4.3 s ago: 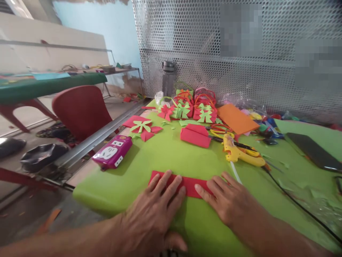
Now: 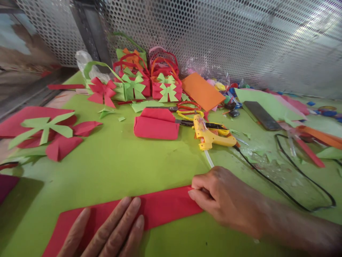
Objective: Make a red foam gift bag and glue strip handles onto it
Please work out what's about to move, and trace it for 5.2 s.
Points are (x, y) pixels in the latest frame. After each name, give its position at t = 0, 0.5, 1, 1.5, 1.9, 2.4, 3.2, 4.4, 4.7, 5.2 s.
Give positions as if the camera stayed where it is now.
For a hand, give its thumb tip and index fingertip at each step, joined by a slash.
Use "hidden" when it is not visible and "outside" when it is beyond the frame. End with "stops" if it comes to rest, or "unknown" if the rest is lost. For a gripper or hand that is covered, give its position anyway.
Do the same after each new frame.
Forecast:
folded red strip: (131, 216) (131, 216) (131, 216) (131, 216) (131, 216) (131, 216) (131, 216) (131, 216) (131, 216) (159, 227)
right hand: (195, 191)/(212, 202) (193, 191)/(210, 201) (195, 189)/(191, 185) (188, 207)/(159, 207) (214, 206)/(187, 202) (223, 214)/(204, 204) (184, 219)/(190, 227) (202, 211)/(218, 222) (214, 210)/(231, 224) (196, 231)/(194, 214)

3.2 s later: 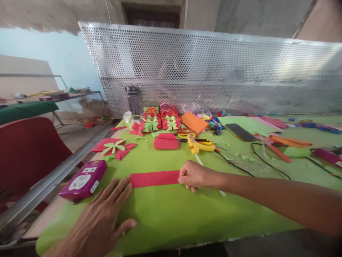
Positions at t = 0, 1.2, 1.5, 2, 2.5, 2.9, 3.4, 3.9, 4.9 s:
folded red strip: (156, 178) (156, 178) (156, 178) (168, 172) (175, 171) stops
right hand: (182, 183)/(185, 186) (193, 182)/(200, 182) (200, 182)/(207, 183) (189, 189)/(189, 184) (185, 200)/(180, 183) (185, 200)/(179, 182) (185, 198)/(178, 182) (185, 198)/(179, 183) (187, 197)/(182, 171)

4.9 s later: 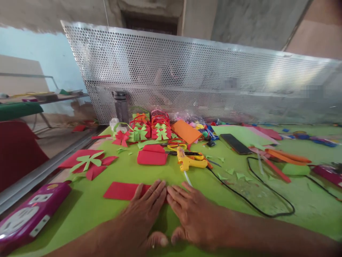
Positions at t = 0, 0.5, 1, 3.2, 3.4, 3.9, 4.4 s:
folded red strip: (140, 192) (140, 192) (140, 192) hidden (134, 183) (136, 181) (136, 181)
black and yellow utility knife: (186, 153) (186, 153) (186, 153) (203, 150) (189, 151) (189, 170) (191, 173)
left hand: (165, 249)/(170, 192) (158, 220)/(166, 195) (159, 218)/(171, 203) unknown
right hand: (168, 239)/(166, 196) (183, 166)/(180, 165) (188, 156)/(184, 148) (206, 155)/(207, 152) (194, 163)/(196, 158) (193, 177)/(194, 175) (199, 178)/(195, 177)

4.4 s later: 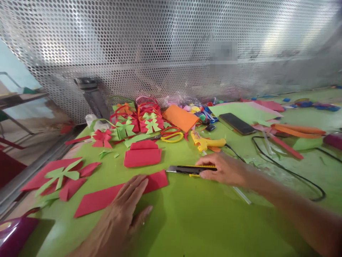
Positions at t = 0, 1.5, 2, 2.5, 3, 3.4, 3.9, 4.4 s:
folded red strip: (124, 193) (124, 192) (124, 202) (124, 211) (125, 220) (124, 223) (126, 221) (126, 221)
black and yellow utility knife: (192, 170) (192, 175) (191, 177) (190, 177) (190, 179) (193, 181) (193, 178) (192, 176)
left hand: (150, 206)/(149, 178) (151, 208)/(151, 181) (145, 196)/(153, 189) unknown
right hand: (202, 174)/(197, 172) (201, 178)/(194, 174) (200, 177)/(192, 175) (199, 176)/(191, 175) (199, 178)/(192, 179) (201, 180)/(191, 178) (202, 176)/(192, 174) (199, 176)/(190, 173)

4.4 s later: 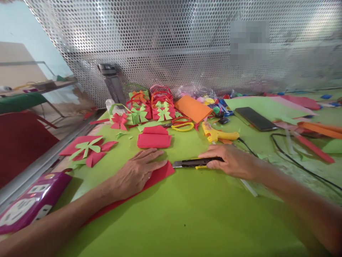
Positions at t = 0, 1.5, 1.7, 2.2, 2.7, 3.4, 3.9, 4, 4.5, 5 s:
black and yellow utility knife: (198, 163) (196, 167) (196, 167) (194, 168) (195, 170) (194, 170) (195, 171) (194, 171) (200, 166) (200, 165)
left hand: (148, 167)/(168, 161) (152, 168)/(168, 162) (153, 168)/(168, 163) (153, 167)/(168, 163) (154, 168)/(168, 163) (151, 169)/(168, 163) (153, 169)/(168, 163) (154, 169)/(168, 163) (158, 164)/(170, 157) (156, 170)/(171, 164)
right hand: (205, 163)/(196, 160) (200, 167)/(192, 165) (200, 167)/(191, 166) (199, 168)/(192, 169) (197, 169)/(192, 172) (197, 171)/(191, 171) (198, 172)/(191, 171) (198, 171)/(191, 170) (202, 166)/(194, 162) (203, 166)/(194, 163)

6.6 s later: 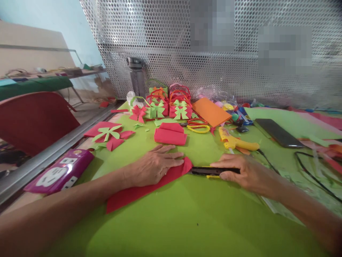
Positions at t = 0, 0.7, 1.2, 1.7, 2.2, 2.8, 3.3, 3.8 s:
black and yellow utility knife: (214, 171) (214, 171) (212, 172) (213, 173) (209, 174) (207, 177) (203, 178) (200, 181)
right hand: (219, 172)/(208, 168) (216, 172)/(206, 168) (215, 173)/(205, 169) (215, 174)/(205, 170) (212, 177)/(202, 172) (210, 179)/(202, 176) (207, 181)/(197, 175) (203, 183)/(194, 181)

